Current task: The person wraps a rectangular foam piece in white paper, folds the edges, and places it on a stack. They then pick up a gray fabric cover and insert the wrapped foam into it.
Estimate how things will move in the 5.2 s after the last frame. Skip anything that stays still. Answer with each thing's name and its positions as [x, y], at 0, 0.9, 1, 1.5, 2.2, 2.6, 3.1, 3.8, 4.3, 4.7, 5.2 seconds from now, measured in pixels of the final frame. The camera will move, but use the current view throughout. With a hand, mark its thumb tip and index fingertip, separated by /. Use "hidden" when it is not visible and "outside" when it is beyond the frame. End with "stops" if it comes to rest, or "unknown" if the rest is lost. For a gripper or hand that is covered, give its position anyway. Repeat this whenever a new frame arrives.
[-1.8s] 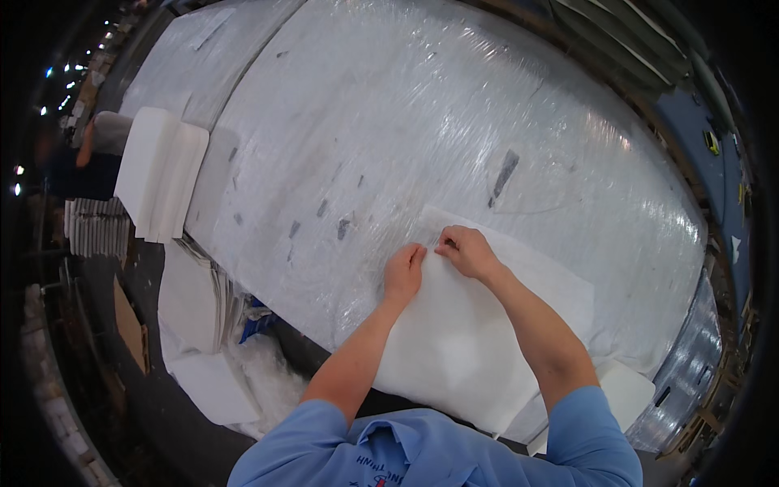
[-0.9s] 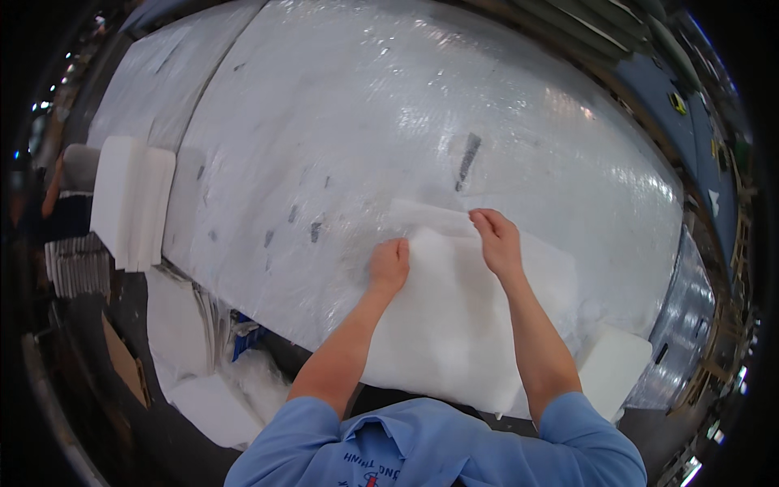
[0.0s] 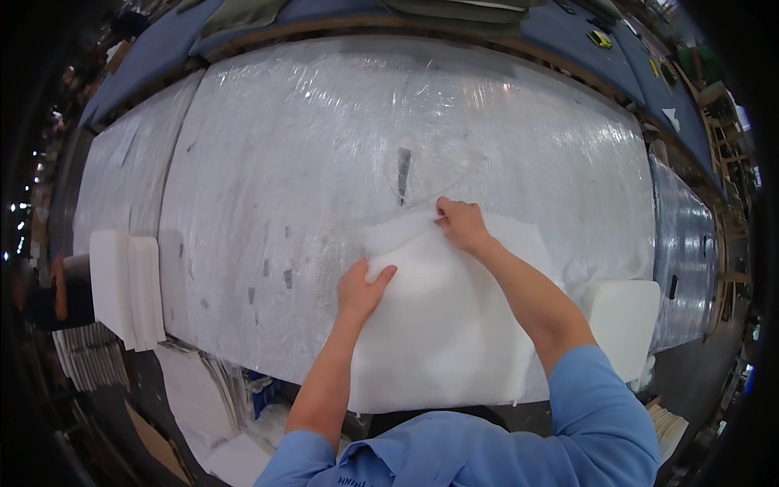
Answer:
foam cushion wrapped in white sheet: [441, 323] [469, 379] [473, 385] [481, 370] [464, 374] [484, 399] [487, 405] [459, 379] [489, 391] [484, 412] [478, 413]
left hand: [393, 267]/[374, 275] [416, 389]/[399, 345] [415, 392]/[391, 357] [408, 397]/[378, 378] [357, 416]/[351, 386] [367, 408]/[359, 376] [362, 408]/[357, 370] [484, 449]/[501, 421] [521, 420]/[524, 393] [522, 440]/[522, 414] [515, 402]/[480, 377]
right hand: [437, 226]/[441, 216] [447, 332]/[444, 329] [448, 333]/[446, 327] [575, 333]/[549, 317] [528, 365]/[532, 346] [592, 350]/[571, 338] [522, 389]/[533, 376] [480, 358]/[481, 350] [538, 356]/[520, 342] [518, 363]/[520, 348] [517, 377]/[515, 364]

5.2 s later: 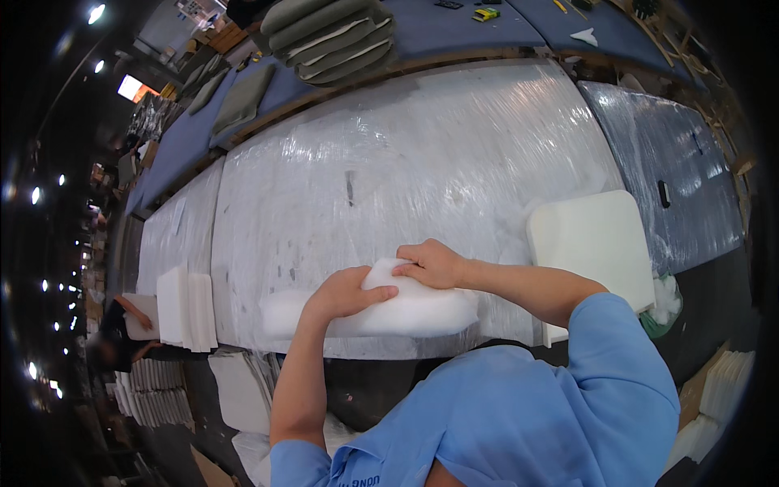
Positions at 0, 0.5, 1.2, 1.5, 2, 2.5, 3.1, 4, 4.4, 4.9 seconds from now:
foam cushion wrapped in white sheet: [375, 309] [381, 302] [374, 306] [372, 309] [372, 320] [370, 327] [364, 329] [363, 337] [353, 345] [352, 343]
left hand: [394, 291]/[378, 285] [387, 269]/[388, 273] [395, 264]/[394, 268] [399, 266]/[396, 270] [402, 278]/[399, 279] [365, 302]/[356, 291] [353, 303]/[344, 307] [336, 321]/[332, 320] [319, 313]/[322, 313] [322, 342]/[317, 332]
right hand: [395, 273]/[403, 270] [450, 288]/[447, 290] [430, 291]/[426, 292] [428, 297]/[426, 294] [415, 282]/[421, 242] [414, 317]/[421, 312] [384, 311]/[403, 278] [374, 326]/[391, 313] [324, 337]/[349, 334] [331, 324]/[353, 325]

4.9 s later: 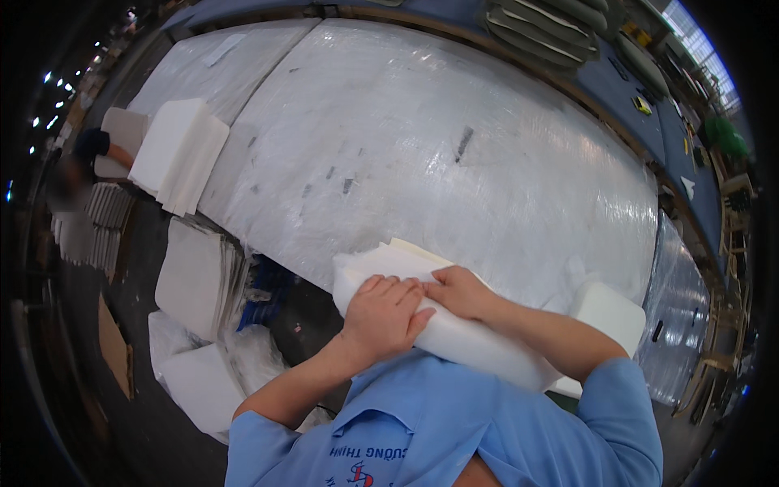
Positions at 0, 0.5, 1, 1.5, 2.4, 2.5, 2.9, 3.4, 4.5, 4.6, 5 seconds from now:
foam cushion wrapped in white sheet: [444, 323] [454, 316] [447, 314] [433, 274] [444, 286] [447, 291] [455, 291] [443, 294] [461, 295] [465, 295] [461, 289]
left hand: [427, 312]/[420, 294] [424, 287]/[421, 278] [410, 313]/[412, 303] [389, 239]/[412, 228] [450, 315]/[449, 279] [449, 313]/[448, 278] [464, 326]/[459, 287] [455, 352]/[459, 324] [471, 346]/[480, 318] [472, 344]/[481, 316] [477, 344]/[486, 314]
right hand: [417, 285]/[429, 293] [447, 291]/[454, 301] [443, 290]/[450, 304] [448, 226]/[435, 243] [451, 293]/[439, 311] [452, 310]/[438, 319] [457, 299]/[468, 293] [452, 320]/[442, 321] [482, 305]/[457, 308] [484, 306]/[460, 306] [462, 299]/[463, 282]

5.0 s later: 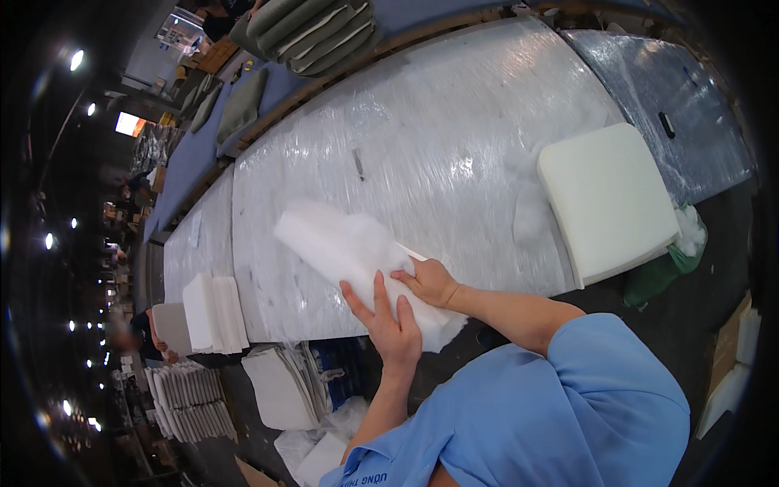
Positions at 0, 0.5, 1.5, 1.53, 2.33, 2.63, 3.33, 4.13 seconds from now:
foam cushion wrapped in white sheet: [370, 270] [364, 275] [366, 292] [366, 292] [368, 279] [366, 284] stops
left hand: [399, 300]/[382, 274] [395, 304]/[369, 279] [337, 293]/[312, 283] [337, 290]/[311, 279] [352, 276]/[323, 258] [342, 285]/[314, 267] [347, 283]/[317, 266] [310, 262]/[294, 245]
right hand: [392, 275]/[398, 261] [368, 272]/[376, 273] [339, 272]/[356, 274] [341, 274]/[357, 275] [323, 245]/[338, 251] [319, 246]/[332, 255] [333, 230]/[343, 235] [461, 106]/[466, 96]

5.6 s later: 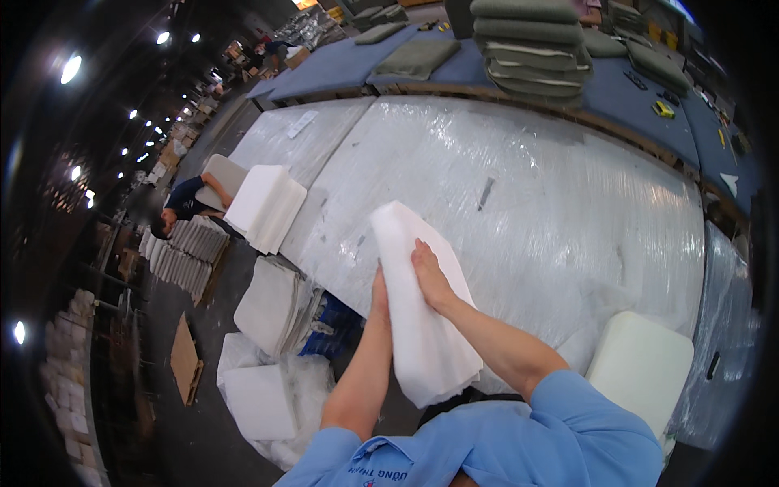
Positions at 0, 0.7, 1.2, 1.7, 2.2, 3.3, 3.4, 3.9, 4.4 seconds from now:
foam cushion wrapped in white sheet: [424, 304] [456, 282] [513, 303] [511, 311] [504, 319] [496, 328] [497, 329] [500, 324] [494, 321]
left hand: [381, 255]/[407, 249] [474, 318]/[472, 291] [499, 330]/[530, 285] [513, 352]/[556, 325] [515, 343]/[521, 335] [522, 347]/[523, 339] [523, 346]/[521, 338] [522, 364]/[519, 343] [508, 375]/[522, 353]
right hand: [421, 247]/[420, 238] [510, 250]/[490, 275] [570, 315]/[558, 307] [527, 364]/[543, 360] [531, 369]/[541, 369] [523, 367]/[529, 364] [522, 365]/[529, 363] [538, 350]/[534, 332] [507, 366]/[508, 360]

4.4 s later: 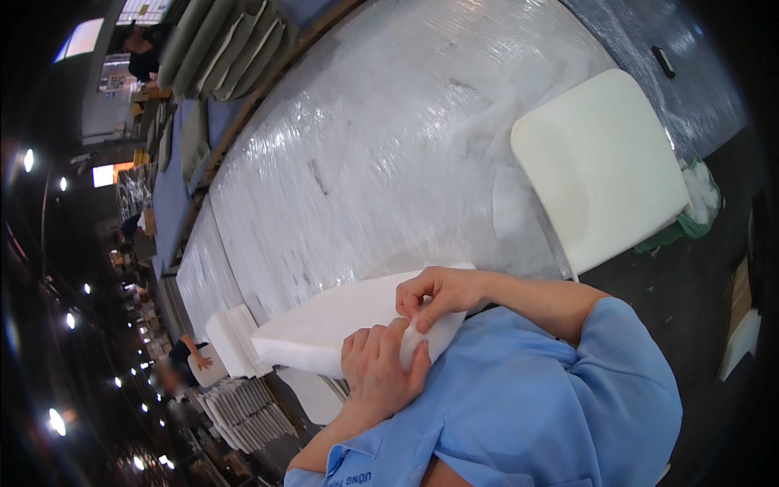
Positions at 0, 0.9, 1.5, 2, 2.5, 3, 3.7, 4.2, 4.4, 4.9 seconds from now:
foam cushion wrapped in white sheet: [359, 321] [341, 341] [324, 339] [330, 345] [347, 347] [355, 358] [360, 357] [365, 341] [375, 335] [361, 330]
left hand: [420, 345]/[405, 324] [415, 379]/[380, 294] [369, 339]/[360, 322] [373, 334]/[363, 328] [384, 334]/[374, 325] [412, 371]/[415, 350] [415, 353]/[420, 308] [419, 332]/[410, 309] [420, 322]/[403, 310] [391, 294]/[393, 279]
right hand: [419, 333]/[420, 322] [401, 272]/[386, 262] [392, 340]/[392, 322] [408, 327]/[415, 325] [407, 307]/[419, 313] [392, 309]/[401, 311] [425, 350]/[431, 343] [428, 310]/[427, 309] [469, 302]/[462, 283] [403, 268]/[391, 232]

